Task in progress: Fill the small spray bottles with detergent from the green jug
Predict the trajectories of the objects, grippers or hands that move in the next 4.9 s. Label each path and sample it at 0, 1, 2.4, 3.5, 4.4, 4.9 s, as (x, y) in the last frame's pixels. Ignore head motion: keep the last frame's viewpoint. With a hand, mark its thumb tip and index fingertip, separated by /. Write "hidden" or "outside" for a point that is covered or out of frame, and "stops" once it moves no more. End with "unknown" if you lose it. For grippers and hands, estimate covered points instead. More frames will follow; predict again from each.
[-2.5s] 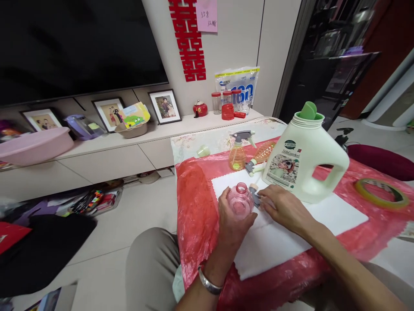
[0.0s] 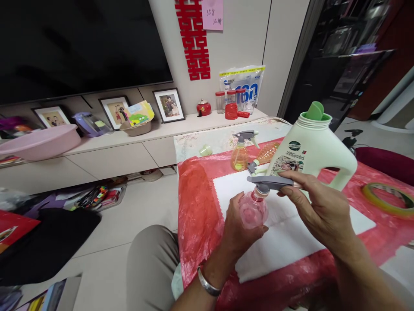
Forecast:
pink translucent spray bottle: (253, 210) (252, 211) (258, 214) (257, 215) stops
gray and pink trigger spray head: (268, 182) (262, 187) (258, 186) (257, 189) stops
left hand: (265, 230)/(243, 194) (262, 229)/(243, 192) (262, 198)/(257, 187) (259, 199)/(258, 194) (258, 198)/(254, 193) (251, 199)/(247, 192)
right hand: (286, 187)/(283, 174) (280, 189)/(273, 179) (281, 201)/(274, 197) (261, 202)/(255, 200) (259, 196)/(250, 196) (256, 203)/(250, 198)

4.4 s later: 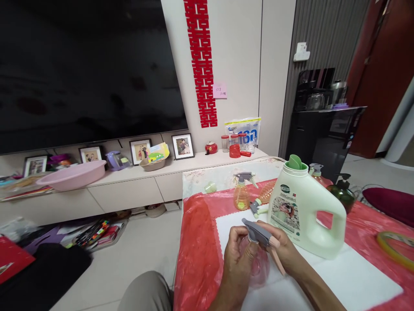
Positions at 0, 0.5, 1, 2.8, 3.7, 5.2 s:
left hand: (255, 239)/(253, 235) (249, 240)/(247, 233) (247, 245)/(245, 234) unknown
right hand: (257, 237)/(251, 238) (254, 246)/(251, 240) (257, 246)/(245, 234) (257, 249)/(243, 233) (256, 248)/(240, 227) (253, 248)/(250, 238)

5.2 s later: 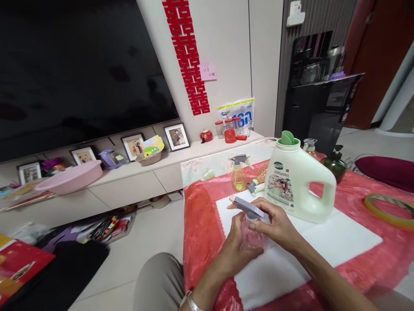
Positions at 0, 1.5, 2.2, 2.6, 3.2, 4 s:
pink translucent spray bottle: (254, 234) (253, 235) (253, 234) (253, 234) (253, 235) (249, 221)
gray and pink trigger spray head: (250, 208) (251, 209) (251, 208) (251, 209) (251, 208) (247, 191)
left hand: (263, 250)/(252, 213) (265, 251)/(251, 212) (265, 251)/(250, 212) (264, 252)/(250, 212) (259, 256)/(249, 213) (261, 238)/(240, 208)
right hand: (249, 222)/(247, 214) (252, 222)/(240, 211) (251, 226)/(243, 213) (253, 223)/(241, 212) (252, 224)/(243, 214) (259, 231)/(247, 202)

